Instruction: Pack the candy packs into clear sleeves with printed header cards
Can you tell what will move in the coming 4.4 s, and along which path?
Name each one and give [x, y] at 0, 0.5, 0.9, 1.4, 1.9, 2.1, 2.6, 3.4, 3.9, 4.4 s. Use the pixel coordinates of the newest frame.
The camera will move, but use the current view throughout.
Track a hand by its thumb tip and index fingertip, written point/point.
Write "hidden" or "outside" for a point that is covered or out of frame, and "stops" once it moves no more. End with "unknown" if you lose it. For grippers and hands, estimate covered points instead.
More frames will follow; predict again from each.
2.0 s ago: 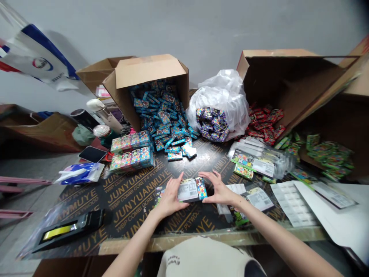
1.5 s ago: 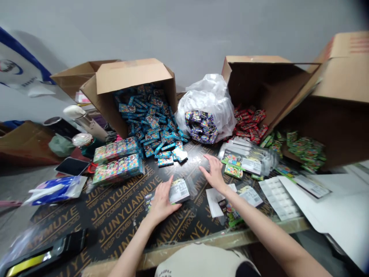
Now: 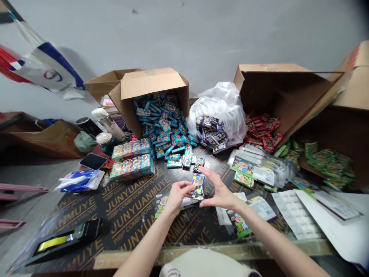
clear sleeve with green and black header card: [171, 202] [171, 202] [177, 201] [180, 197] [181, 197] [182, 196] [180, 196] [173, 202] [180, 197] [183, 194]
purple candy pack: [198, 186] [189, 191] [203, 194] [203, 193] hidden hidden hidden hidden hidden hidden
red candy pack: hidden hidden hidden hidden hidden hidden [246, 145] [201, 182] [205, 192] hidden
left hand: [197, 187]/[195, 188] [190, 183]/[182, 172] [194, 200]/[188, 179] [186, 208]/[186, 181] [187, 204]/[188, 181] [188, 204]/[190, 181] [197, 196]/[193, 178] [208, 192]/[207, 193] [187, 208]/[188, 179] [190, 203]/[185, 175]
right hand: [202, 204]/[200, 171] [196, 209]/[199, 199] [204, 206]/[199, 184] [203, 212]/[200, 181] [239, 179]/[239, 166] [247, 160]/[252, 149] [253, 149]/[253, 141] [205, 202]/[205, 173] [209, 202]/[206, 181] [220, 186]/[224, 168]

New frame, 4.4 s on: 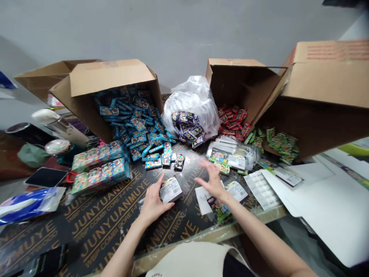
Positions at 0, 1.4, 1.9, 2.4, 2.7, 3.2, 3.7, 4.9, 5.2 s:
clear sleeve with green and black header card: [162, 195] [155, 202] [159, 198] [162, 195] [173, 204] [183, 213] [186, 216] [189, 213] [188, 214]
green candy pack: [222, 167] [173, 189] [186, 178] [180, 177] [179, 174] hidden hidden hidden hidden
left hand: [171, 202]/[164, 175] [174, 196]/[171, 188] [169, 207]/[162, 180] [168, 202]/[157, 176] [173, 192]/[169, 183] [175, 189]/[174, 186] [182, 188]/[180, 188] [183, 191]/[189, 186] [181, 191]/[187, 186]
right hand: [199, 180]/[201, 162] [191, 171]/[192, 155] [186, 188]/[184, 170] [184, 184]/[185, 161] [182, 169]/[185, 160] [187, 184]/[186, 174] [189, 184]/[189, 184] [207, 187]/[207, 191] [206, 177]/[207, 180]

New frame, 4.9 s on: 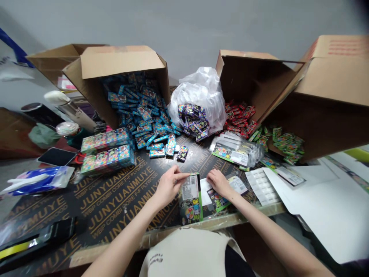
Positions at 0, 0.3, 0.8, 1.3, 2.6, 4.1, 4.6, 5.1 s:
clear sleeve with green and black header card: [191, 199] [190, 199] [189, 200] [178, 197] [176, 204] [93, 158] [98, 156] [98, 156]
clear sleeve with green and black header card: hidden hidden hidden hidden [227, 156] [226, 155] [170, 182] [172, 188]
left hand: [185, 179]/[191, 175] [184, 178]/[190, 174] [187, 179]/[185, 180] [173, 179]/[167, 177] [176, 186]/[177, 183] [135, 164]/[126, 153] [167, 179]/[179, 178] [173, 191]/[181, 174]
right hand: [208, 179]/[207, 182] [208, 169]/[209, 171] [187, 173]/[191, 174] [208, 163]/[208, 162] [184, 171]/[186, 171] [228, 153]/[227, 150] [179, 169]/[179, 155] [178, 177]/[185, 168]

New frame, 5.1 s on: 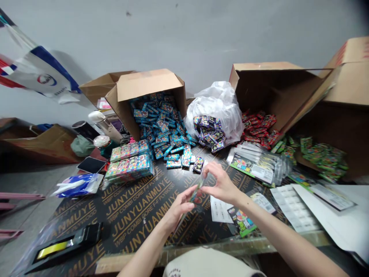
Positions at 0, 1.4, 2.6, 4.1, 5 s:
clear sleeve with green and black header card: [193, 202] [201, 202] [205, 217] [170, 201] [171, 199]
blue candy pack: [186, 160] [186, 160] [186, 160] [182, 162] [198, 182]
left hand: [194, 205]/[200, 187] [202, 208]/[200, 196] [199, 196]/[199, 197] [161, 194]/[160, 193] [184, 210]/[180, 181]
right hand: [198, 190]/[204, 181] [208, 174]/[201, 176] [207, 193]/[205, 192] [184, 170]/[181, 152] [202, 191]/[197, 174]

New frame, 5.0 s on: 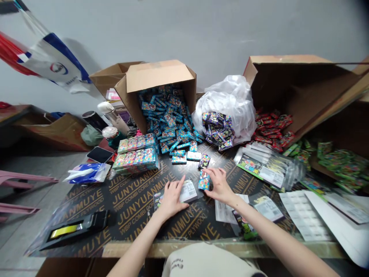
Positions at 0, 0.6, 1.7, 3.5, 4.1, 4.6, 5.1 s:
clear sleeve with green and black header card: [176, 195] [178, 193] [177, 195] [182, 193] [184, 197] stops
purple candy pack: [204, 162] [204, 162] [206, 182] hidden hidden hidden hidden
red candy pack: hidden hidden hidden [255, 151] [209, 155] [218, 203] [207, 187]
red candy pack: hidden hidden hidden [256, 139] [215, 158] [208, 157] [208, 157]
red candy pack: hidden hidden hidden [269, 142] [222, 148] stops
left hand: [188, 206]/[185, 178] [187, 202]/[182, 173] [189, 206]/[188, 176] [188, 199]/[191, 180] [213, 158]/[210, 156] [212, 204]/[212, 200] [204, 189]/[203, 185]
right hand: [208, 190]/[203, 172] [201, 188]/[198, 172] [206, 194]/[205, 174] [260, 143]/[263, 139] [222, 167]/[227, 149] [225, 202]/[210, 186] [211, 200]/[207, 176]

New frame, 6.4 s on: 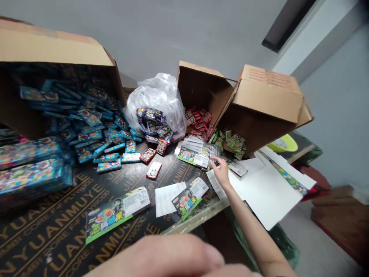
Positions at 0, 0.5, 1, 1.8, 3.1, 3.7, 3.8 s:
clear sleeve with green and black header card: [118, 213] [118, 213] [118, 213] [124, 209] [140, 217] stops
green candy pack: hidden hidden [213, 147] [145, 189] hidden hidden hidden
right hand: [211, 162]/[210, 159] [233, 145]/[237, 143] [218, 146]/[217, 144] [145, 202]/[143, 178] [129, 183]/[138, 169] [133, 185]/[142, 165] [139, 180]/[146, 168]

